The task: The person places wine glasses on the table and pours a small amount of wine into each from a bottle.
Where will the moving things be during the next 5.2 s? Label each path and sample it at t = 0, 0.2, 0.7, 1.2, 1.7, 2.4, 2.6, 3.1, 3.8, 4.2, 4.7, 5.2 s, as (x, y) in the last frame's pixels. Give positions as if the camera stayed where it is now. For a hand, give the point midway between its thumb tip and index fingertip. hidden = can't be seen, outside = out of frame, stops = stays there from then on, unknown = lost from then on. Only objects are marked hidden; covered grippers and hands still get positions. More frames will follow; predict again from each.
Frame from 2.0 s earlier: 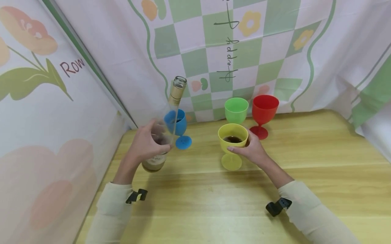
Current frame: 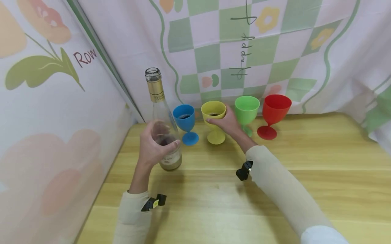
right hand: (221, 112) (219, 109) (220, 109) (224, 106) (227, 104) (249, 103) (258, 101) (264, 102) (257, 102) (255, 103) (253, 106) (253, 107)

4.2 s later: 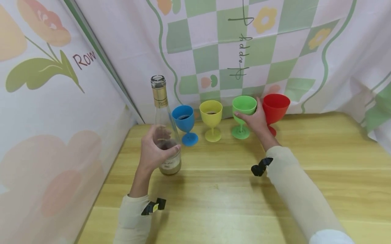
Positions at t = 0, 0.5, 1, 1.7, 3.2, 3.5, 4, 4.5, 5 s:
clear glass wine bottle: (166, 133) (165, 133) (166, 133) (165, 134) (165, 135) (165, 135) (167, 136) (170, 137) (179, 139)
green plastic goblet: (243, 115) (244, 115) (243, 116) (245, 114) (236, 142) (237, 145) stops
left hand: (182, 137) (182, 138) (183, 138) (183, 139) (183, 140) (182, 140) (184, 141) (186, 142) (193, 146)
right hand: (253, 103) (251, 105) (251, 107) (253, 104) (243, 134) (244, 137) stops

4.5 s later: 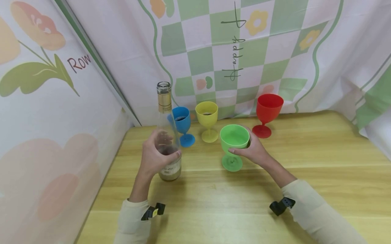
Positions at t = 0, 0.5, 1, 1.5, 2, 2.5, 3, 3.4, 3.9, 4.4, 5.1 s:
clear glass wine bottle: (167, 138) (177, 140) (186, 143) (188, 146) (186, 150) (181, 151) (178, 150) (177, 149) (176, 148) (174, 147) (173, 145)
left hand: (184, 143) (191, 147) (197, 150) (199, 151) (196, 153) (191, 151) (187, 152) (185, 151) (183, 151) stops

